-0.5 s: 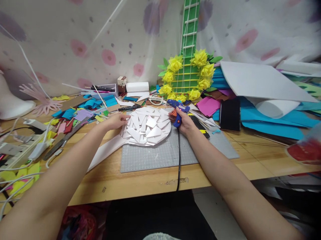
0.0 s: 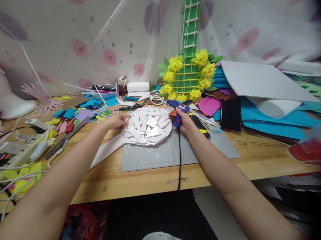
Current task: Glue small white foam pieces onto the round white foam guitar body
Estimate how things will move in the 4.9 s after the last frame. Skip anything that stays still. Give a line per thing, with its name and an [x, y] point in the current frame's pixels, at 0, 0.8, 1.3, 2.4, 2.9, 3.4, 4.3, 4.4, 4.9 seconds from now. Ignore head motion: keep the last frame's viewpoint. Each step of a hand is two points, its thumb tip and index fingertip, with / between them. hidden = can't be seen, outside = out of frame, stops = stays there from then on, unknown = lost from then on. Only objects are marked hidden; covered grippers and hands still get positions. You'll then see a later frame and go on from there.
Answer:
left hand: [130, 123]/[132, 117] [131, 124]/[131, 118] [130, 123]/[131, 118] [126, 130]/[128, 118] [126, 131]/[127, 118] [124, 128]/[126, 116] [145, 104]/[148, 97] [145, 104]/[148, 98] [142, 101]/[141, 93]

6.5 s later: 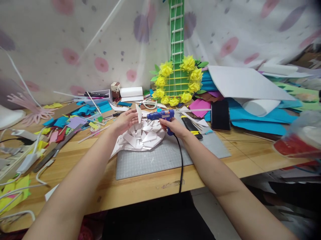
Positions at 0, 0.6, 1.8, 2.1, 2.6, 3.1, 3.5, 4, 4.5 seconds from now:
blue hot glue gun: [165, 116] [167, 114] [164, 118] [163, 118] [165, 116] [165, 116] [169, 113] [174, 113] [173, 113]
small white foam triangle: [139, 113] [141, 115] [142, 118] [141, 118] [143, 118] [141, 120] [138, 118] [125, 122] [130, 126]
left hand: [139, 114]/[140, 111] [140, 117]/[144, 114] [141, 118]/[146, 115] [142, 118]/[146, 115] [142, 119]/[147, 117] [141, 120]/[146, 118] [137, 118]/[141, 114] [123, 128]/[126, 121] [125, 130]/[132, 124]
right hand: [159, 119]/[162, 126] [160, 117]/[164, 123] [159, 121]/[163, 127] [159, 123]/[160, 128] [160, 120]/[164, 125] [160, 120]/[164, 126] [163, 114]/[164, 120] [174, 106]/[171, 115] [172, 108]/[170, 116]

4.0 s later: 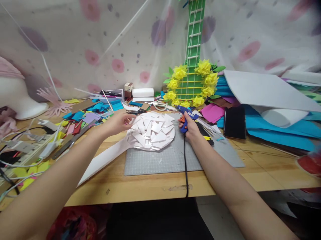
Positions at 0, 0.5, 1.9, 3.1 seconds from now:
small white foam triangle: [136, 121] [140, 125] [141, 129] [141, 130]
left hand: [134, 126]/[138, 119] [135, 128]/[142, 123] [139, 132]/[145, 126] [148, 133]/[134, 134]

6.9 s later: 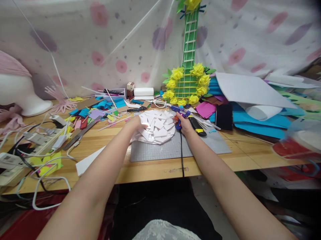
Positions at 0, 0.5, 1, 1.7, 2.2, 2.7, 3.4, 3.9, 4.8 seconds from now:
blue hot glue gun: [180, 113] [181, 112] [180, 112] [181, 113] [182, 112] [183, 113] [160, 109] [158, 108] [149, 109]
long curved white foam piece: hidden [135, 105] [134, 103] [127, 107] [124, 111] [125, 112] stops
right hand: [176, 112]/[176, 116] [178, 109]/[177, 114] [177, 109]/[176, 114] [178, 110]/[177, 115] [178, 110]/[178, 115] [180, 111]/[179, 116] [154, 111]/[159, 118] [151, 110]/[156, 115] [144, 114]/[152, 117]

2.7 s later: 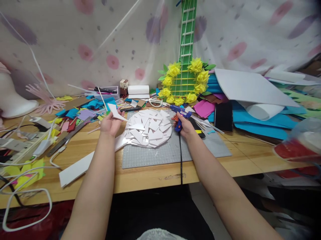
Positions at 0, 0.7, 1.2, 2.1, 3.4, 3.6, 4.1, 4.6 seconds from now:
blue hot glue gun: [180, 113] [155, 109] [152, 107] [142, 109] [135, 103] [139, 105] [132, 98] [136, 100]
long curved white foam piece: [116, 113] [117, 113] [118, 113] [117, 113] [122, 114] stops
left hand: [113, 111]/[114, 109] [121, 114]/[118, 111] [121, 115]/[118, 111] [123, 114]/[119, 111] [124, 115]/[124, 113] stops
right hand: [177, 111]/[175, 116] [148, 112]/[153, 119] [145, 110]/[151, 115] [136, 115]/[145, 118] [131, 107]/[140, 111] [134, 110]/[143, 113] [126, 100]/[135, 108] [131, 103]/[140, 110]

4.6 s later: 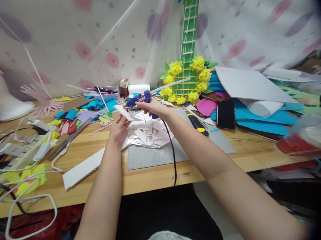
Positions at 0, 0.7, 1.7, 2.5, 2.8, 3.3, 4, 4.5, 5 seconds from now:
blue hot glue gun: [140, 99] [149, 107] [142, 104] [161, 102] [193, 108] [191, 111] stops
long curved white foam piece: [125, 113] [124, 113] [125, 114] [121, 113] [112, 112] [140, 134] [143, 136] stops
left hand: [127, 115]/[126, 112] [124, 114]/[123, 112] [126, 115]/[125, 111] [121, 113]/[120, 112] [110, 111]/[113, 111] [137, 128]/[141, 124] [148, 135]/[151, 132] [147, 135]/[150, 133] [140, 132]/[144, 129]
right hand: [135, 102]/[144, 110] [145, 113]/[152, 115] [137, 107]/[146, 112] [155, 106]/[160, 112] [191, 105]/[188, 111] [190, 109]/[187, 115] stops

